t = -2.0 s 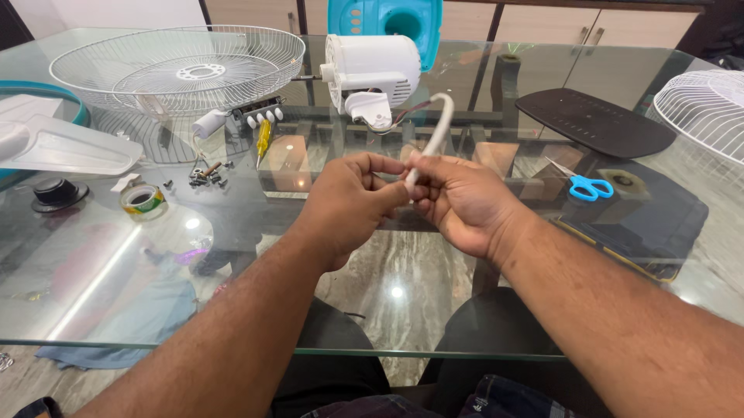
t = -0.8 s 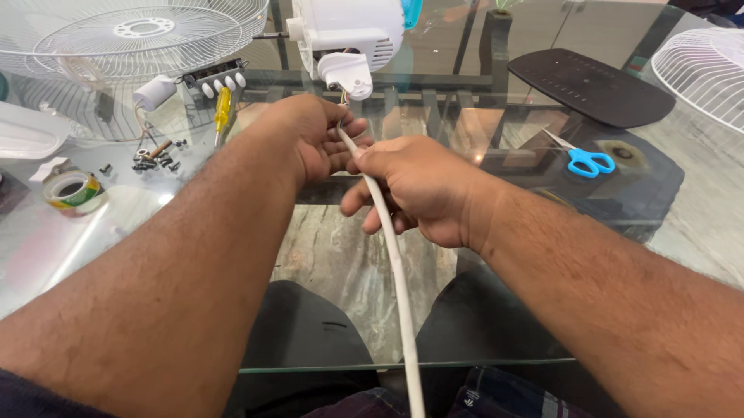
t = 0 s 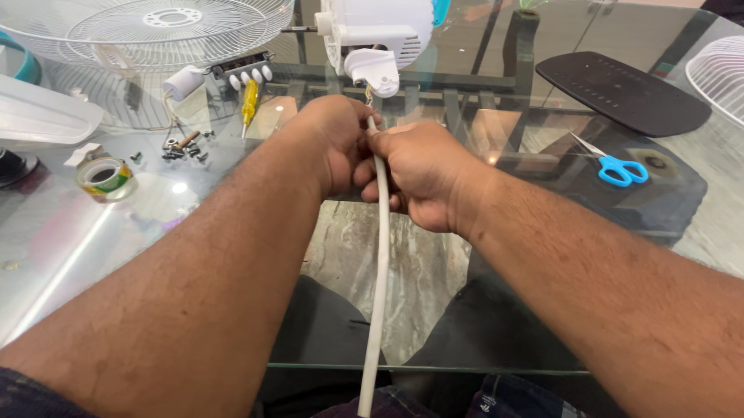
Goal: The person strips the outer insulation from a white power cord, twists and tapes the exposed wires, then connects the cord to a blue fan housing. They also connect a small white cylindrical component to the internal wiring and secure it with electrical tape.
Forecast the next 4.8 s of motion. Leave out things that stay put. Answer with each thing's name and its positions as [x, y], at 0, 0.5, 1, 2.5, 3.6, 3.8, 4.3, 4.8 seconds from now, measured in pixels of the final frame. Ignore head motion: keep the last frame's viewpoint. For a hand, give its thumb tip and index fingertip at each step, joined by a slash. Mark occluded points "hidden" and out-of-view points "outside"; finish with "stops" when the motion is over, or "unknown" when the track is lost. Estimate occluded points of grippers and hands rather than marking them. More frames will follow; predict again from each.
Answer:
white sleeved power cord: [382, 258] [380, 250] [384, 242] [397, 222] [424, 213] [426, 206] [433, 179] [467, 147]
left hand: [367, 108]/[380, 120] [366, 102]/[379, 116] [371, 89]/[385, 108] [376, 97]/[377, 105] [380, 100]/[379, 105] [368, 98]/[381, 112] [385, 114]/[393, 108] [403, 144]/[394, 146]
right hand: [375, 132]/[356, 158] [376, 137]/[361, 156] [377, 121]/[361, 138] [382, 107]/[370, 119] [385, 102]/[382, 108] [398, 99]/[382, 114] [427, 107]/[408, 107] [473, 143]/[463, 135]

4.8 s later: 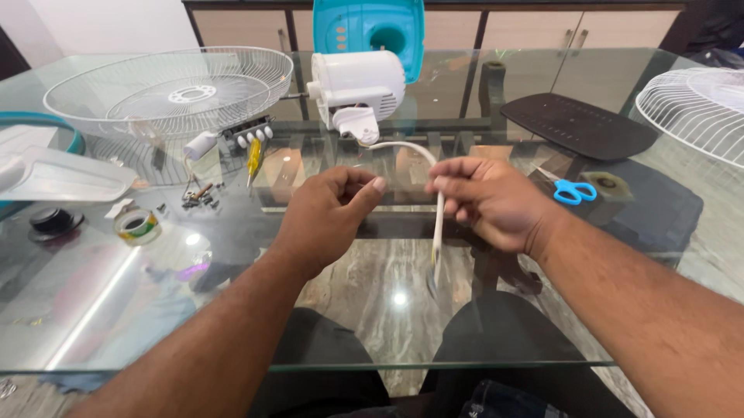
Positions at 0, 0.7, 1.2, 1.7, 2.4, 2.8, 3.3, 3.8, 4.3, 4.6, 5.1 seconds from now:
white sleeved power cord: [439, 186] [440, 185] [398, 195] [337, 204] [328, 197] [366, 181] [398, 184] [387, 166] [373, 167] [374, 155] [377, 163]
white fan motor: [358, 84] [358, 84] [358, 84] [358, 84] [350, 94] [350, 96] [339, 90] [345, 95] stops
left hand: [381, 187]/[376, 189] [403, 250]/[397, 247] [383, 275]/[362, 280] [307, 300]/[293, 304] [287, 286]/[264, 291] [288, 215]/[282, 220] [350, 190]/[337, 182] [449, 201]/[427, 137] [420, 195]/[416, 204] [411, 195]/[408, 195] [393, 198]/[404, 200]
right hand: [443, 183]/[435, 177] [444, 183]/[439, 172] [395, 197]/[392, 217] [339, 193]/[337, 206] [341, 177]/[339, 188] [371, 151]/[369, 170] [421, 192]/[407, 171] [431, 190]/[417, 183] [444, 172]/[441, 183] [444, 175]/[441, 182] [458, 169]/[449, 178]

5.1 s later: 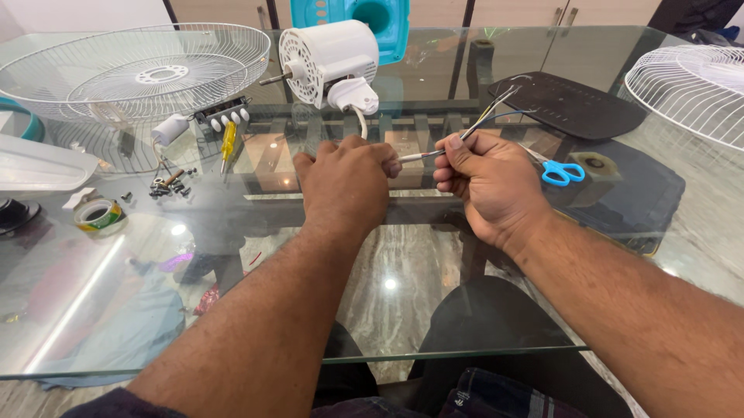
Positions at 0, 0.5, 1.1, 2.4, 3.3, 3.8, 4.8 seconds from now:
white sleeved power cord: [365, 134] [392, 162] [366, 141] [345, 134] [328, 191] stops
green and yellow tape roll: [100, 216] [100, 216] [100, 216] [100, 216] [100, 216] [100, 216] [458, 176]
left hand: [383, 171]/[394, 174] [378, 170]/[361, 123] [423, 158]/[419, 176] [374, 175]/[373, 173] [245, 217]/[238, 210] [107, 194]/[73, 185] [445, 230]/[425, 175]
right hand: [450, 139]/[441, 149] [477, 129]/[468, 141] [449, 134]/[436, 151] [432, 145]/[430, 150] [474, 107]/[487, 102] [408, 144]/[422, 138] [474, 190]/[467, 178]

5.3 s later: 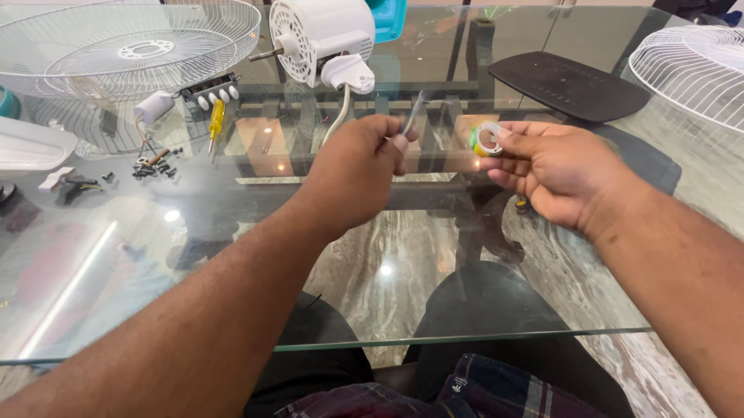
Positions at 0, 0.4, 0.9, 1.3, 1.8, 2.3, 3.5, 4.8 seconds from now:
white sleeved power cord: [334, 128] [342, 119] [335, 118] [336, 120] [338, 118] [325, 137] [341, 109] [334, 126]
green and yellow tape roll: [486, 138] [437, 140] [426, 151] [424, 166] [416, 169] [436, 113] [410, 134] [462, 166]
left hand: [405, 144]/[411, 148] [408, 149]/[419, 143] [415, 157]/[398, 114] [411, 154]/[407, 141] [403, 146]/[398, 147] [418, 156]/[415, 154] [391, 128]/[384, 128] [401, 144]/[406, 134]
right hand: [503, 130]/[489, 134] [452, 136]/[437, 136] [440, 144]/[434, 148] [433, 153]/[420, 156] [420, 182]/[412, 179] [445, 98]/[437, 121] [437, 152]/[412, 141] [467, 186]/[475, 195]

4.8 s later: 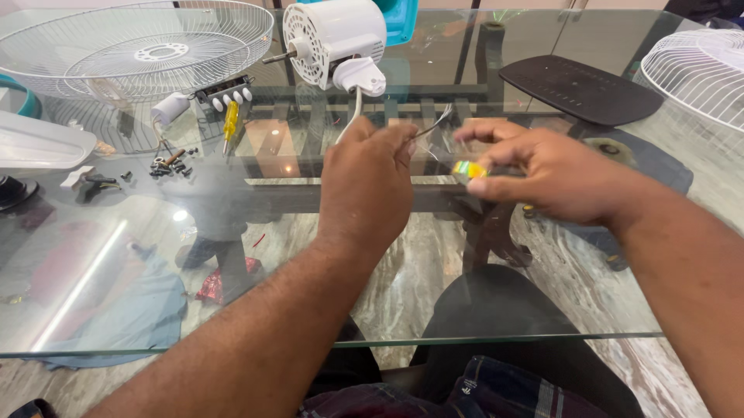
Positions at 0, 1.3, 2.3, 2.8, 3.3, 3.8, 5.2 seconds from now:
white sleeved power cord: [348, 128] [348, 131] [351, 122] [360, 109] [359, 116] [356, 122] [353, 129]
green and yellow tape roll: [470, 170] [459, 170] [482, 136] [456, 171] [437, 130] [445, 158] [435, 97]
left hand: [410, 146]/[415, 137] [422, 149]/[418, 151] [416, 146]/[413, 147] [414, 138]/[410, 142] [432, 146]/[431, 148] [409, 149]/[396, 153] [443, 166]/[437, 168]
right hand: [475, 190]/[482, 198] [459, 195]/[467, 187] [497, 135]/[464, 148] [454, 201]/[458, 199] [438, 166]/[424, 179] [447, 174]/[431, 190] [469, 117]/[412, 114]

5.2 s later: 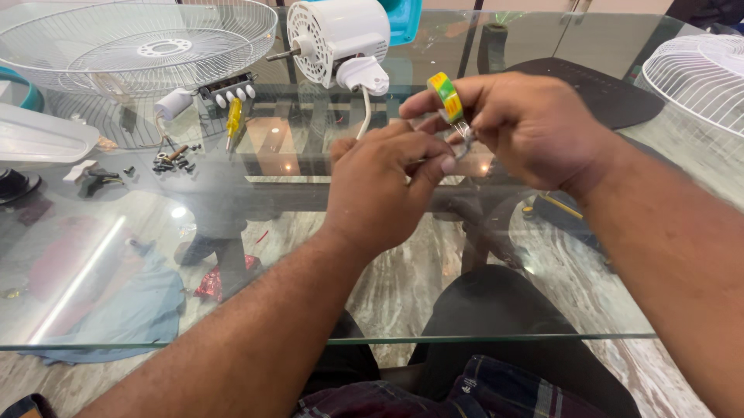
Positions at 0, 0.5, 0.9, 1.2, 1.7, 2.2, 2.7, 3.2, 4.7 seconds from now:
white sleeved power cord: [363, 128] [370, 106] [371, 117] [372, 111] [370, 111] [357, 131] [345, 137] [343, 141] [348, 133]
green and yellow tape roll: [445, 98] [440, 126] [440, 166] [450, 183] [456, 179] [440, 189] [444, 185] [414, 192] [414, 192]
blue-handled scissors: [588, 158] [588, 158] [588, 158] [588, 158] [588, 158] [588, 158] [588, 158] [565, 165] [418, 208]
left hand: [451, 166]/[446, 168] [434, 149]/[418, 146] [428, 140]/[423, 144] [419, 146]/[408, 153] [418, 146]/[399, 146] [397, 161]/[391, 171] [403, 192]/[392, 189] [384, 195]/[386, 183] [384, 177]/[380, 165]
right hand: [479, 117]/[422, 114] [440, 152]/[443, 167] [445, 177]/[445, 202] [455, 187]/[458, 219] [467, 170]/[453, 208] [443, 196]/[450, 208] [446, 203]/[435, 173] [559, 175]/[570, 163] [432, 190]/[413, 213]

